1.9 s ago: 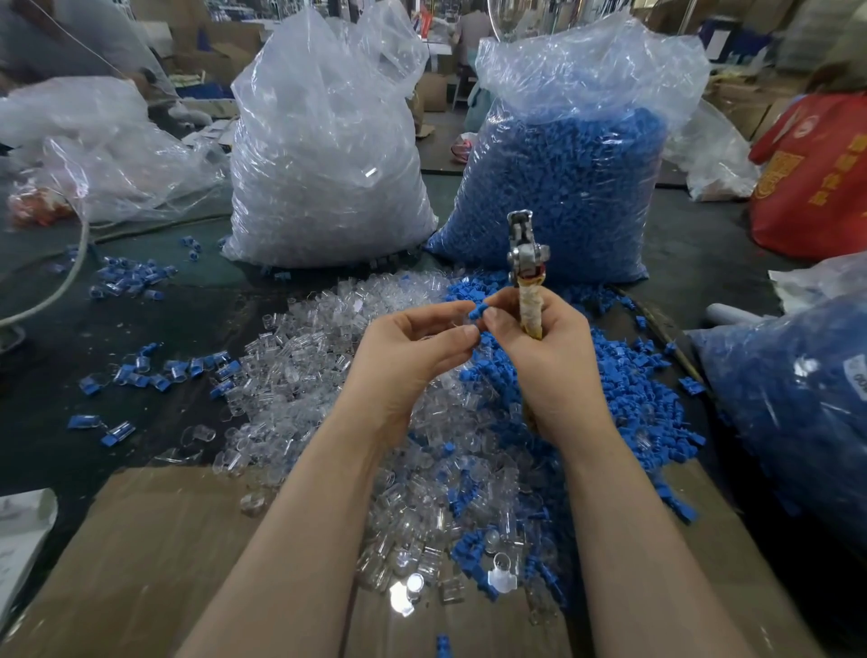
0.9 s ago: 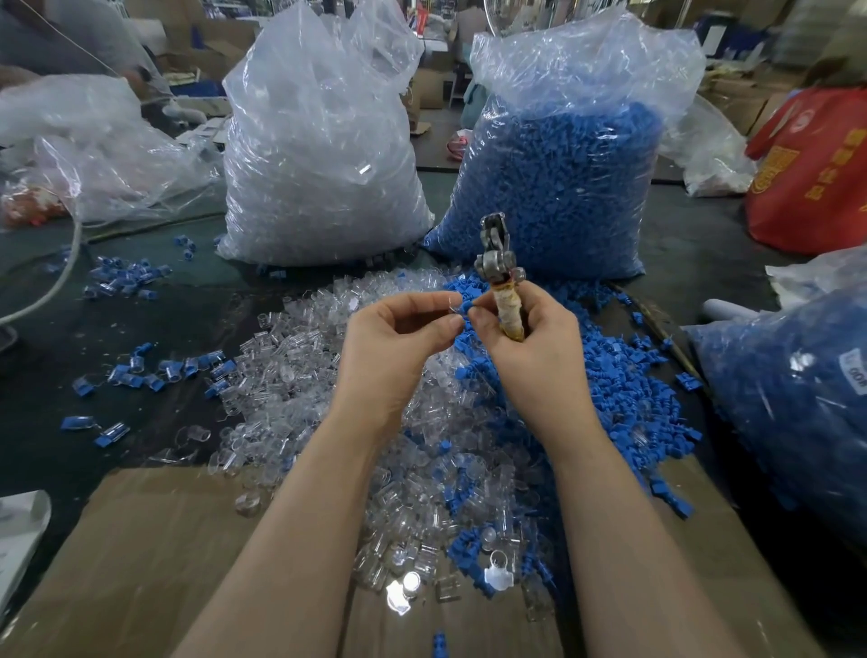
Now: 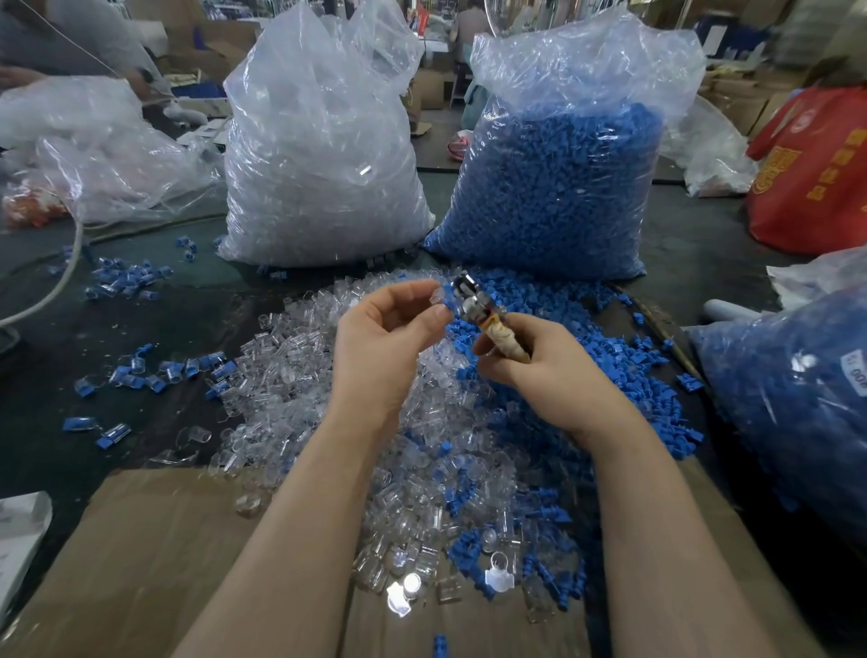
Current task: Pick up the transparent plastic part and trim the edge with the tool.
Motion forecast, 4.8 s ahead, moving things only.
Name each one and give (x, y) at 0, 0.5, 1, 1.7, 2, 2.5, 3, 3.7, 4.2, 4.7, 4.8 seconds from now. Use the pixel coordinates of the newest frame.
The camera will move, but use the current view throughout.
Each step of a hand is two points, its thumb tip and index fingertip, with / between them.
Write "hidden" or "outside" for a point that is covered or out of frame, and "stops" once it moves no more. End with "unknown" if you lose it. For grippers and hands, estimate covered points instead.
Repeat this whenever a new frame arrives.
metal cutting pliers with taped handle: (489, 322) (479, 329) (475, 324) (525, 351) (518, 356) (518, 354) (527, 325) (518, 281) (493, 287) (479, 289) (480, 290)
small transparent plastic part: (440, 296) (438, 292) (433, 292) (184, 340) (185, 363) (186, 402) stops
small blue plastic insert: (448, 301) (443, 297) (431, 298) (188, 340) (189, 364) (190, 403) stops
left hand: (448, 315)/(440, 289) (442, 312)/(434, 285) (427, 311)/(428, 286) (178, 341)/(197, 312) (258, 303)/(259, 293) (390, 367)/(394, 357) (386, 355)/(394, 361) (449, 334)/(445, 307) (454, 332)/(445, 307) stops
right hand: (478, 359)/(476, 355) (486, 368)/(477, 361) (489, 364)/(481, 357) (537, 371)/(549, 374) (528, 381)/(540, 371) (532, 384)/(546, 379) (543, 352)/(552, 357) (483, 306)/(489, 309) (466, 312)/(476, 325) (458, 316)/(463, 318) (459, 319)/(463, 319)

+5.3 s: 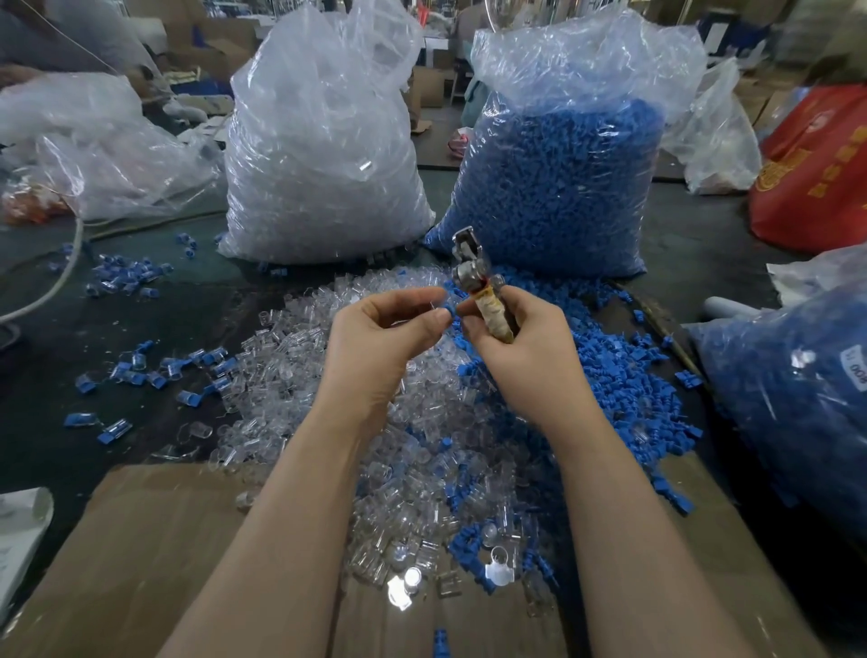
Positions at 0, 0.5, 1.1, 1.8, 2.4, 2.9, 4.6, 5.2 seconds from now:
metal cutting pliers with taped handle: (482, 286) (492, 284) (476, 292) (480, 321) (475, 326) (474, 328) (528, 354) (520, 356)
small transparent plastic part: (442, 304) (446, 303) (445, 311) (428, 287) (433, 292) (432, 293) hidden hidden
small blue plastic insert: (450, 308) (454, 307) (450, 312) (436, 294) (438, 297) (438, 300) hidden hidden
left hand: (447, 320)/(443, 297) (453, 321)/(447, 300) (451, 328)/(450, 308) (434, 305)/(425, 287) (435, 309)/(424, 285) (436, 313)/(430, 285) (208, 305)/(216, 300) (403, 367)/(396, 359)
right hand: (464, 316)/(461, 316) (463, 308)/(471, 320) (455, 317)/(456, 316) (467, 355)/(467, 349) (484, 361)/(471, 355) (483, 363)/(476, 359) (535, 378)/(547, 371) (534, 379)/(543, 373)

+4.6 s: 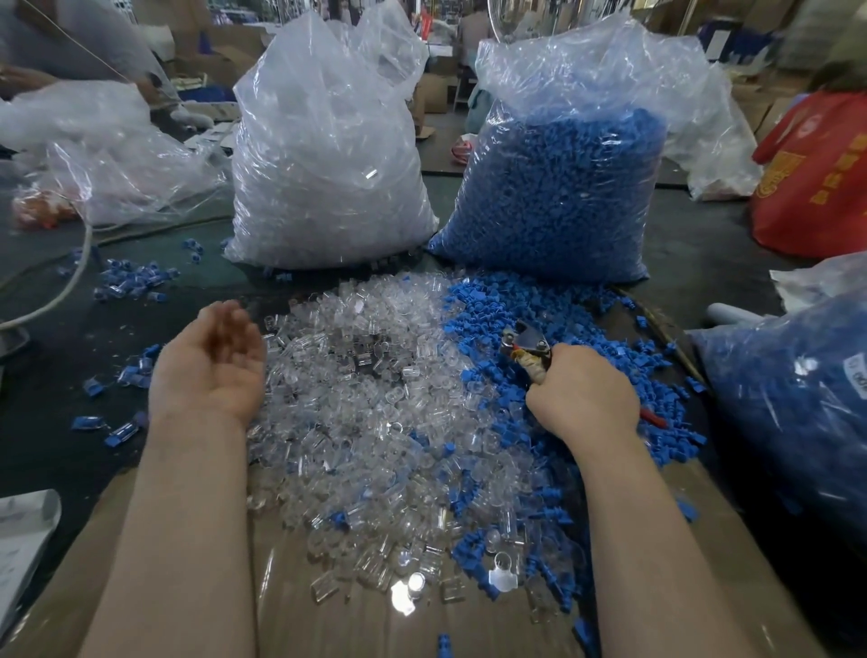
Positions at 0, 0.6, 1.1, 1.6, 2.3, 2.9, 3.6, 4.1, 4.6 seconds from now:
metal cutting pliers with taped handle: (531, 358) (523, 360) (525, 350) (527, 312) (525, 293) (533, 285) (517, 288) (517, 285) (506, 286)
left hand: (214, 309)/(223, 304) (406, 370)/(400, 362) (410, 374)/(406, 369) (418, 320)/(420, 322) (450, 319)/(458, 298) (462, 327)/(461, 305) (470, 331)/(471, 306) (465, 324)/(465, 303) (468, 317)/(462, 297)
right hand: (538, 383)/(550, 376) (537, 383)/(546, 378) (530, 366)/(547, 365) (505, 330)/(516, 328) (487, 314)/(492, 311) (483, 311)/(490, 309) (478, 310)/(482, 312) stops

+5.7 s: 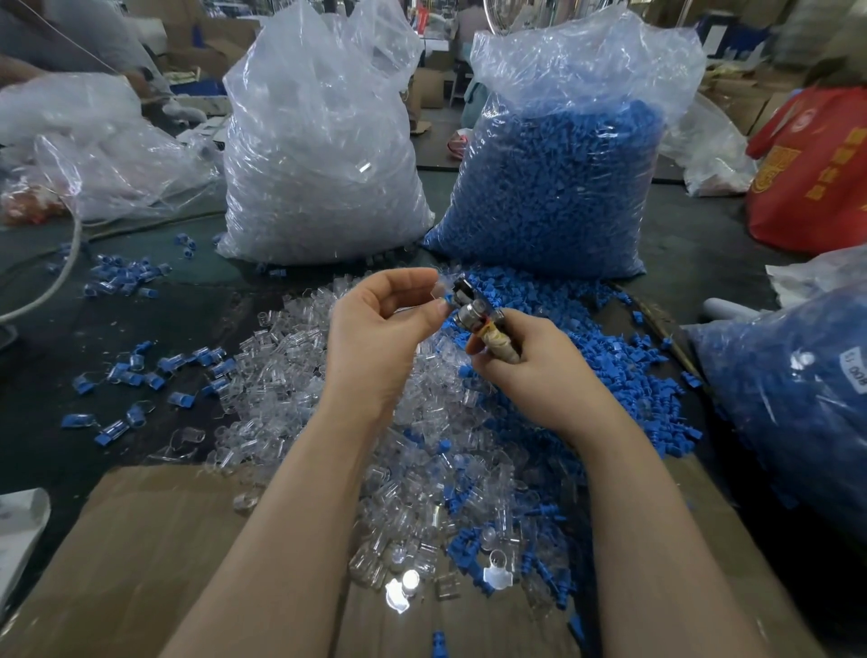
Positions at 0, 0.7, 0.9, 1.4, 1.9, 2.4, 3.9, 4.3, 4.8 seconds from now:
metal cutting pliers with taped handle: (486, 324) (479, 328) (489, 323) (529, 326) (535, 340) (520, 356) (518, 288) (525, 284) (541, 280)
small transparent plastic part: (442, 292) (438, 299) (398, 281) (161, 336) hidden hidden hidden hidden hidden
small blue plastic insert: (448, 297) (442, 303) (395, 283) (165, 336) hidden hidden hidden hidden hidden
left hand: (447, 311)/(439, 279) (441, 317)/(443, 289) (397, 300)/(396, 280) (171, 330)/(189, 325) (251, 298)/(255, 291) (321, 356)/(332, 353) (466, 325)/(465, 299) (472, 325)/(470, 300) (460, 322)/(461, 295)
right hand: (480, 355)/(472, 353) (485, 362)/(472, 361) (492, 353)/(487, 351) (532, 345)/(543, 356) (539, 361)/(552, 361) (525, 373)/(534, 366) (479, 314)/(483, 304) (484, 312)/(487, 303) (488, 294)/(494, 299)

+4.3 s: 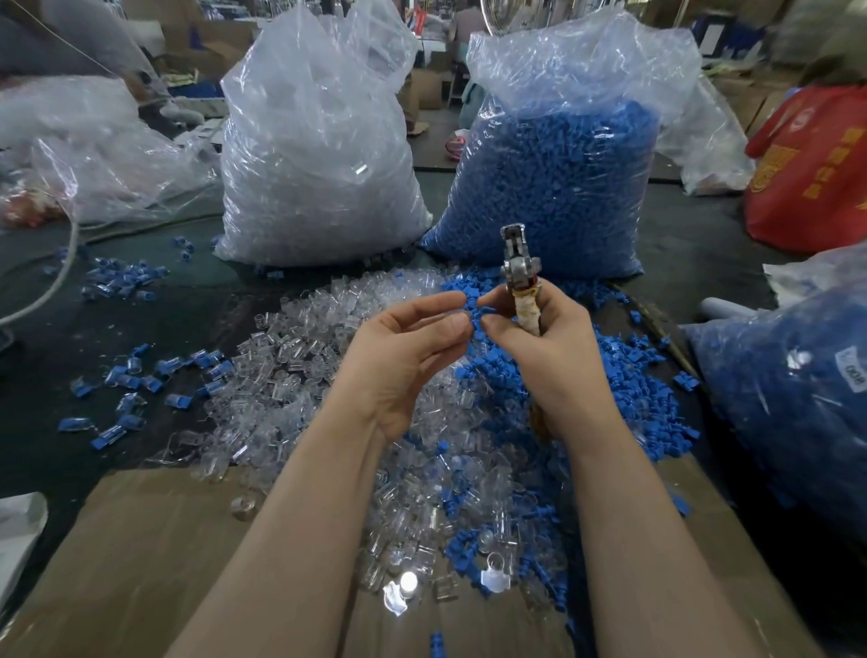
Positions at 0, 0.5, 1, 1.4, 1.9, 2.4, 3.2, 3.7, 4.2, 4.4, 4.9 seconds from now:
metal cutting pliers with taped handle: (522, 285) (538, 281) (518, 283) (507, 286) (510, 294) (490, 327) (481, 329) (518, 314) (518, 317) (503, 322) (463, 330)
small transparent plastic part: (459, 313) (458, 309) (460, 310) (458, 300) (449, 300) (448, 298) (444, 296) (219, 302) hidden hidden hidden
small blue plastic insert: (481, 312) (482, 312) (469, 310) (466, 304) (456, 304) (454, 303) (448, 301) (223, 303) hidden hidden hidden
left hand: (468, 326)/(466, 301) (457, 323)/(458, 296) (463, 331)/(461, 303) (470, 322)/(463, 301) (457, 315)/(449, 291) (455, 318)/(448, 287) (454, 314)/(443, 286) (220, 296)/(234, 298) (199, 315)/(216, 306) (339, 266)/(357, 272) (474, 331)/(471, 321)
right hand: (480, 313)/(483, 304) (485, 295)/(491, 300) (477, 300)/(480, 304) (473, 304)/(477, 305) (483, 318)/(479, 315) (471, 349)/(482, 351) (489, 352)/(479, 350) (516, 338)/(511, 338) (515, 339)/(514, 340) (507, 343)/(511, 349) (475, 368)/(472, 324)

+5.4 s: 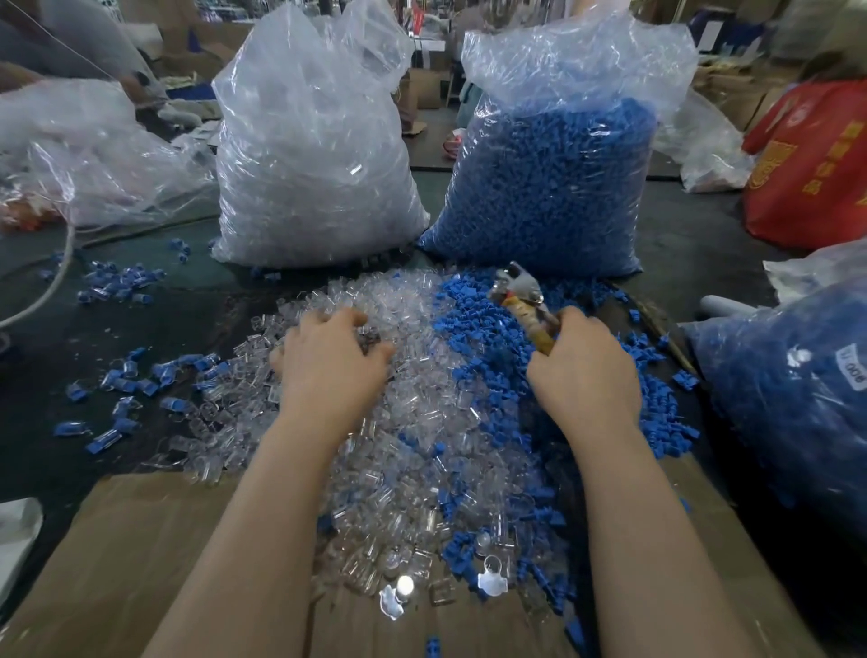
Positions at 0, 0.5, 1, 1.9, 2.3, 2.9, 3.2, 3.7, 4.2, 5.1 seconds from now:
metal cutting pliers with taped handle: (524, 311) (516, 343) (507, 318) (492, 307) (468, 305) (480, 288) (484, 284) (487, 286) (501, 278) (484, 277)
left hand: (390, 336)/(361, 313) (390, 368)/(386, 344) (407, 363)/(414, 358) (426, 357)/(415, 364) (447, 336)/(457, 329) (467, 352)/(466, 325) (458, 340)/(460, 319) (444, 376)/(448, 369) (458, 342)/(446, 324) (459, 331)/(435, 317)
right hand: (542, 350)/(555, 336) (534, 379)/(545, 381) (522, 349)/(530, 355) (485, 345)/(496, 347) (459, 353)/(470, 353) (460, 333)/(465, 341) (460, 328)/(462, 335) (470, 326)/(476, 340) (478, 316)/(485, 332) (460, 314)/(469, 326)

